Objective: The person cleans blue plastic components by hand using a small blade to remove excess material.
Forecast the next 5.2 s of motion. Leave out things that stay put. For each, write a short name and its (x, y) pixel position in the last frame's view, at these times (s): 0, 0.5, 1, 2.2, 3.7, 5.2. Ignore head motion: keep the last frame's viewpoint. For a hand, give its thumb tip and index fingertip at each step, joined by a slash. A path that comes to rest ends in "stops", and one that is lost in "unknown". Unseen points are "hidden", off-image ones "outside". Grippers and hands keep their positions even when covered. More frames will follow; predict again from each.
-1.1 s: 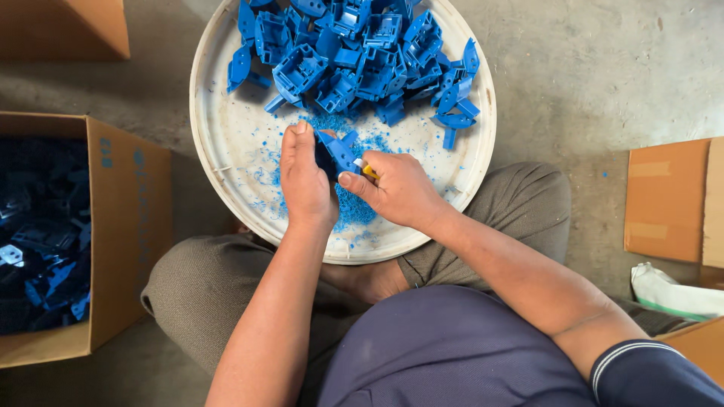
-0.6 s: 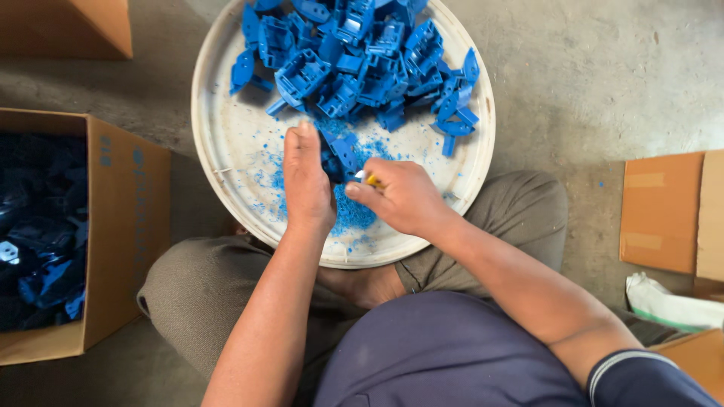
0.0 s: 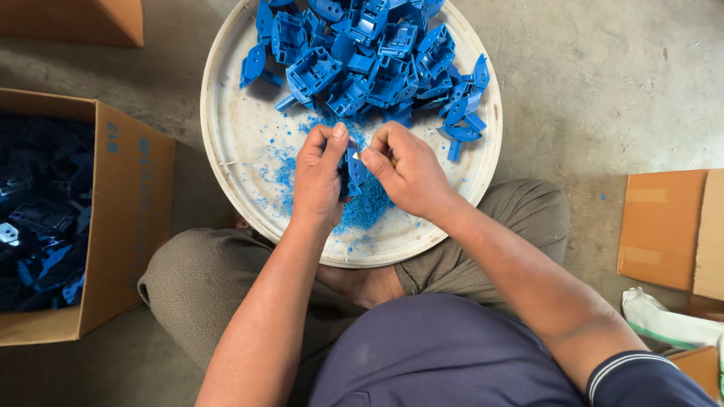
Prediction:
blue plastic component: (351, 173) (348, 171) (353, 169) (355, 164) (367, 170) (358, 180)
small yellow-handled blade: (382, 161) (388, 186) (380, 176) (392, 174) (400, 164) (379, 198)
left hand: (337, 127)/(343, 148) (333, 127)/(336, 147) (338, 126)/(337, 149) (332, 127)/(347, 138) (355, 143)/(341, 147) (345, 146)/(343, 146)
right hand: (364, 154)/(380, 155) (367, 196)/(380, 185) (351, 200)/(373, 177) (360, 199)/(383, 176) (380, 170)/(389, 173) (352, 209)/(388, 203)

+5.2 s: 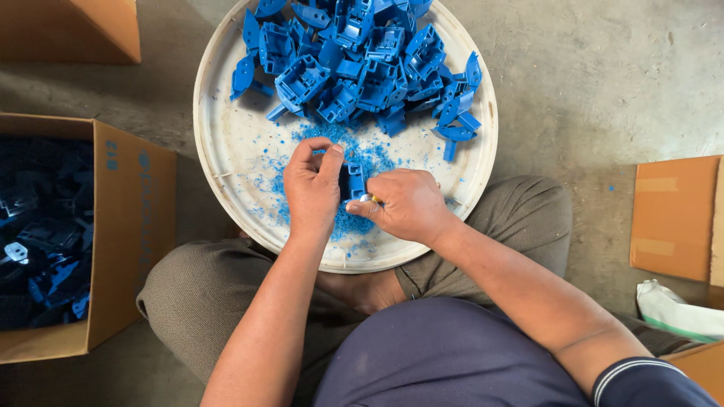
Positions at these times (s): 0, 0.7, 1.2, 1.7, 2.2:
small yellow-handled blade: (374, 199) (383, 169) (381, 173) (379, 181) (373, 172)
left hand: (339, 148)/(337, 148) (332, 145)/(342, 163) (339, 144)/(348, 167) (322, 143)/(330, 171) (331, 144)/(337, 169)
right hand: (348, 211)/(384, 204) (350, 200)/(377, 169) (350, 201)/(378, 176) (352, 200)/(381, 194) (348, 195)/(380, 177)

